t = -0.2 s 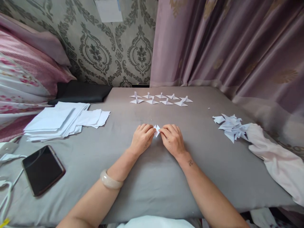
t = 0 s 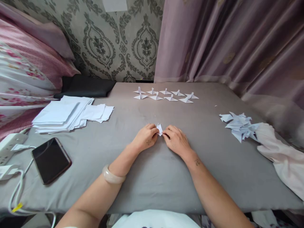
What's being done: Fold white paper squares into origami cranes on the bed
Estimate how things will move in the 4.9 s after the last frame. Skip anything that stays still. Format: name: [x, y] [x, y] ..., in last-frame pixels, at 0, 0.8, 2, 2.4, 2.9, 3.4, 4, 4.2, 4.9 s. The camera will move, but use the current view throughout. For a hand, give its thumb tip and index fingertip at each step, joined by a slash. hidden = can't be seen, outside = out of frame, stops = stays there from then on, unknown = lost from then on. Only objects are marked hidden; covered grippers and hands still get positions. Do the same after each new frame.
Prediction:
left hand: [156, 134]/[159, 134] [156, 130]/[155, 132] [156, 131]/[154, 131] [156, 131]/[158, 133] [152, 133]/[158, 133] [148, 129]/[153, 127] [158, 132]/[159, 129] [158, 131]/[161, 131] [157, 129]/[158, 131]
right hand: [164, 134]/[161, 135] [162, 131]/[163, 135] [162, 132]/[163, 134] [163, 133]/[159, 133] [167, 139]/[160, 138] [162, 133]/[160, 133] [165, 134]/[164, 134] [164, 132]/[163, 128] [162, 131]/[161, 132]

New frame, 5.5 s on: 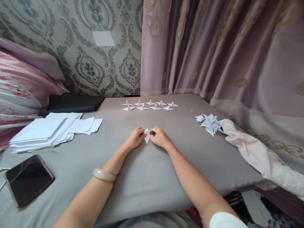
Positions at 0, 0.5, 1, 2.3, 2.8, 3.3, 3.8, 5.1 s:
left hand: [147, 135]/[142, 138] [137, 133]/[140, 127] [136, 131]/[137, 128] [142, 136]/[146, 127] [145, 136]/[147, 132] [148, 134]/[148, 134] stops
right hand: [151, 135]/[149, 135] [156, 128]/[153, 126] [156, 131]/[152, 128] [157, 132]/[152, 130] [157, 131]/[154, 129] [153, 133]/[150, 133] [152, 133]/[149, 133] [148, 131]/[149, 134]

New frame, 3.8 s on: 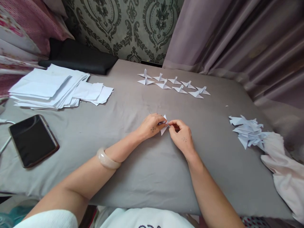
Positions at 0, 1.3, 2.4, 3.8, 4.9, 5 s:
left hand: [166, 124]/[165, 126] [165, 124]/[168, 126] [166, 124]/[168, 126] [166, 124]/[168, 126] [158, 121]/[158, 122] [161, 123]/[158, 122]
right hand: [172, 126]/[168, 125] [168, 122]/[167, 126] [168, 124]/[170, 128] [169, 125]/[172, 128] [177, 121]/[172, 119] [175, 123]/[170, 121]

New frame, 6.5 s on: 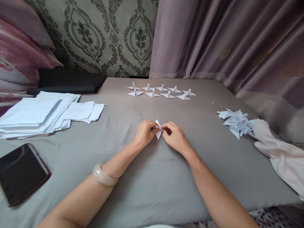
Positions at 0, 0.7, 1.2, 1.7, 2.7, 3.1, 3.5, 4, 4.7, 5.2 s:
white paper origami crane: [159, 129] [158, 129] [158, 129] [159, 129] [158, 127] [158, 128] [151, 119] [147, 119] [149, 120] [168, 112]
left hand: [158, 129]/[160, 129] [158, 129]/[161, 130] [159, 129]/[161, 130] [159, 129]/[160, 130] [157, 127]/[160, 129] [158, 127]/[159, 128] [147, 121]/[147, 123] [137, 122]/[140, 115] [142, 121]/[141, 123] [140, 118]/[140, 121]
right hand: [164, 131]/[161, 130] [160, 126]/[162, 132] [160, 128]/[164, 132] [160, 130]/[162, 133] [163, 125]/[161, 124] [162, 126]/[160, 128] [167, 119]/[164, 114] [166, 124]/[162, 122] [149, 124]/[151, 125] [169, 115]/[169, 116]

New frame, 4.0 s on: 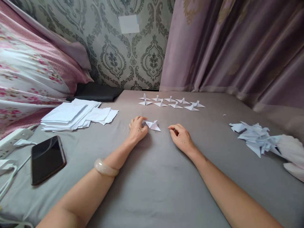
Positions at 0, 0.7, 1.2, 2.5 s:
white paper origami crane: [153, 125] [155, 126] [174, 120] [212, 111]
left hand: [144, 127]/[147, 121] [149, 127]/[147, 129] stops
right hand: [172, 131]/[168, 129] [154, 130]/[157, 132] [175, 123]/[175, 125] [204, 121]/[202, 122]

